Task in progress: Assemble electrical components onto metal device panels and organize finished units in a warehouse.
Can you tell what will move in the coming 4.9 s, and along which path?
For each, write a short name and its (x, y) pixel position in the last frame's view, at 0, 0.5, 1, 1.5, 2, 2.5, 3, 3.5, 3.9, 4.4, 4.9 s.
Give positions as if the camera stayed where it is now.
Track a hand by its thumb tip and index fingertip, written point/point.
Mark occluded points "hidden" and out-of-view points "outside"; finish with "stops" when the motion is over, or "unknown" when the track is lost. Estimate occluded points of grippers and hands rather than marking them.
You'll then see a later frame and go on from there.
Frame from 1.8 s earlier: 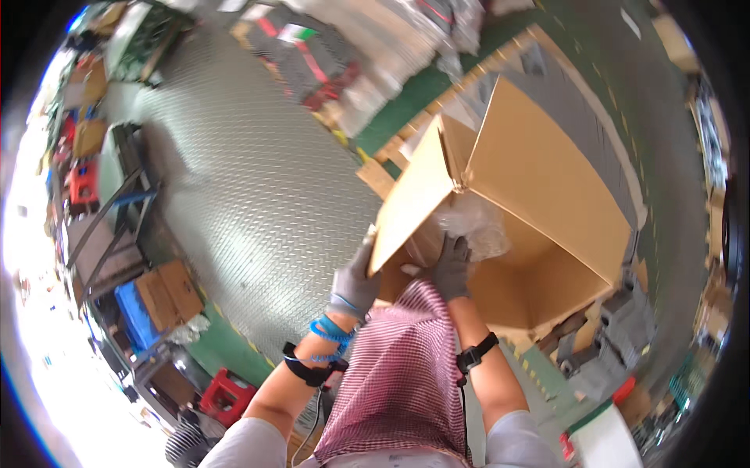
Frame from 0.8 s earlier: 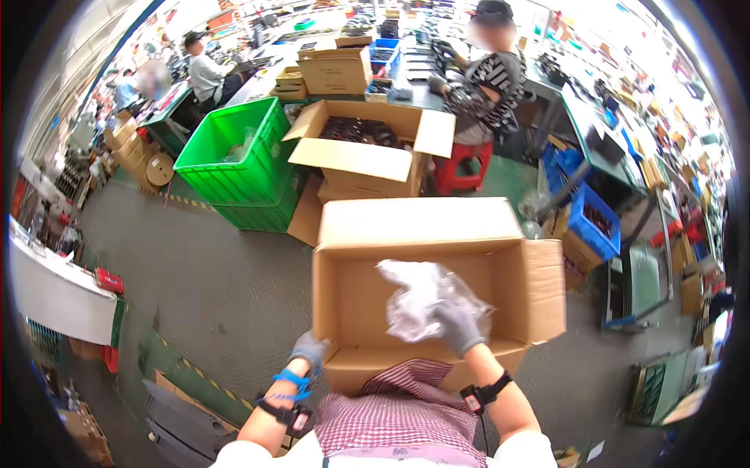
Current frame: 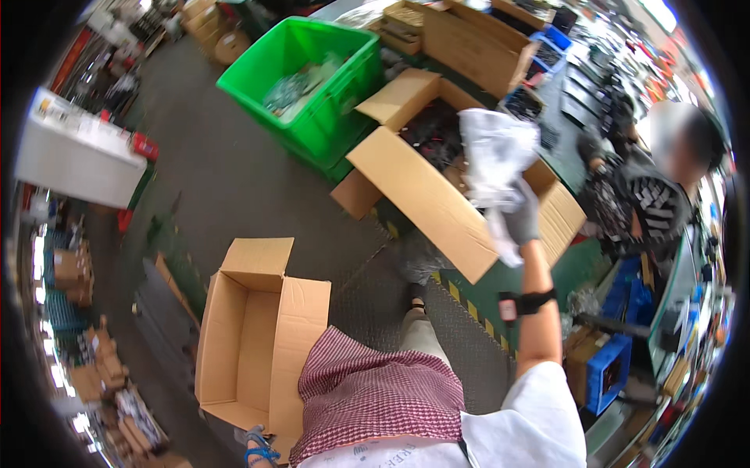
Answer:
large open cardboard carton: (258, 342) (274, 362) (251, 288) (243, 254) (242, 258) (253, 261) (268, 256) (375, 395) outside outside outside
crumpled clear plastic bag: (497, 164) (399, 202) (299, 222) (486, 186) (523, 240) (481, 223) (495, 190) (495, 190) (495, 190) hidden hidden
left hand: (259, 422)/(262, 424) (286, 440)/(292, 441) (241, 369)/(244, 371) (213, 308)/(216, 311) (206, 293)/(206, 298) (192, 309)/(193, 313) (197, 283)/(195, 280) (308, 339)/(315, 330) outside/(431, 466) outside outside
right hand: (497, 203)/(497, 189) (426, 218)/(421, 217) (318, 250)/(315, 238) (493, 193)/(499, 185) (488, 247)/(489, 246) (474, 222)/(484, 214) (396, 317)/(400, 308) (350, 446)/(344, 437) outside outside outside

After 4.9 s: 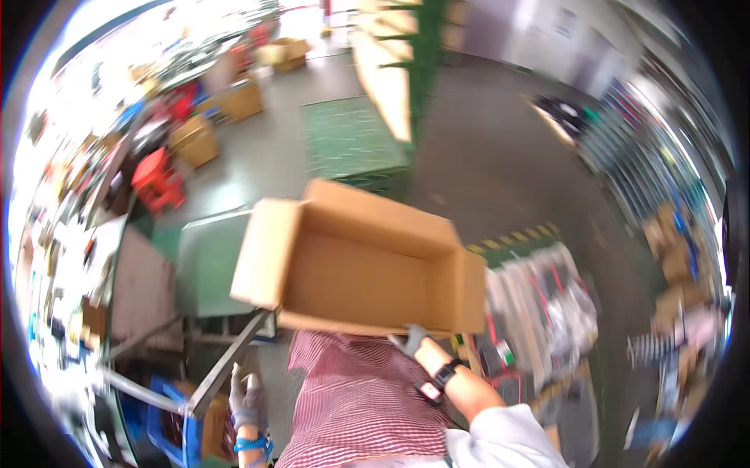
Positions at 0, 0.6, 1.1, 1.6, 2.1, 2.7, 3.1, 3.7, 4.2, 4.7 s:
large open cardboard carton: (361, 269) (315, 150) (324, 125) (273, 119) (191, 131) (137, 152) (135, 160) (193, 113) (186, 113) (175, 119)
left hand: (253, 381)/(238, 369) (214, 189)/(207, 182) (210, 152)/(211, 156) (199, 145)/(199, 147) (166, 135)/(166, 140) (134, 150)/(133, 156) (125, 162)/(125, 168) (106, 172)/(109, 175) (120, 160)/(122, 163) (136, 135)/(137, 140)
right hand: (397, 325)/(395, 323) (356, 195)/(350, 200) (352, 151)/(348, 156) (307, 134)/(304, 140) (225, 131)/(227, 136) (163, 154)/(166, 159) (164, 153)/(167, 156) (203, 118)/(205, 123) (201, 128)/(201, 131) (194, 131)/(195, 136)

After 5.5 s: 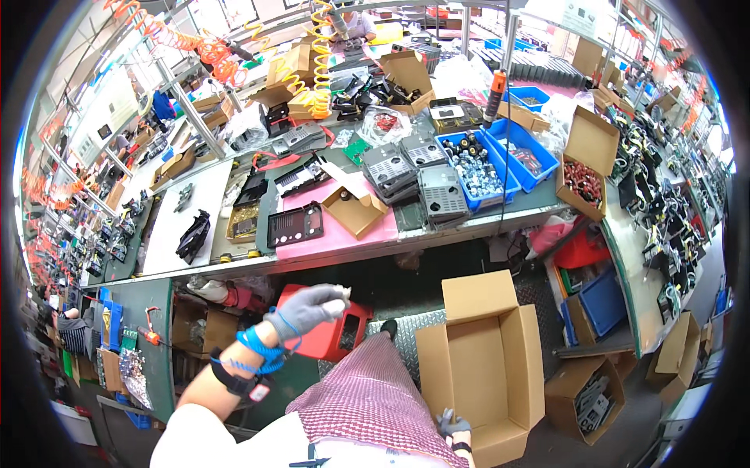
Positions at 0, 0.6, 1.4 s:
large open cardboard carton: (480, 365) (481, 353) (424, 163)
small cardboard box with hinged lid: (355, 207) (358, 204) (342, 191)
left hand: (341, 304)/(348, 293) (341, 223)/(352, 195) (321, 143)/(331, 134)
right hand: (452, 411)/(451, 415) (473, 378)/(468, 383) (370, 214)/(373, 206)

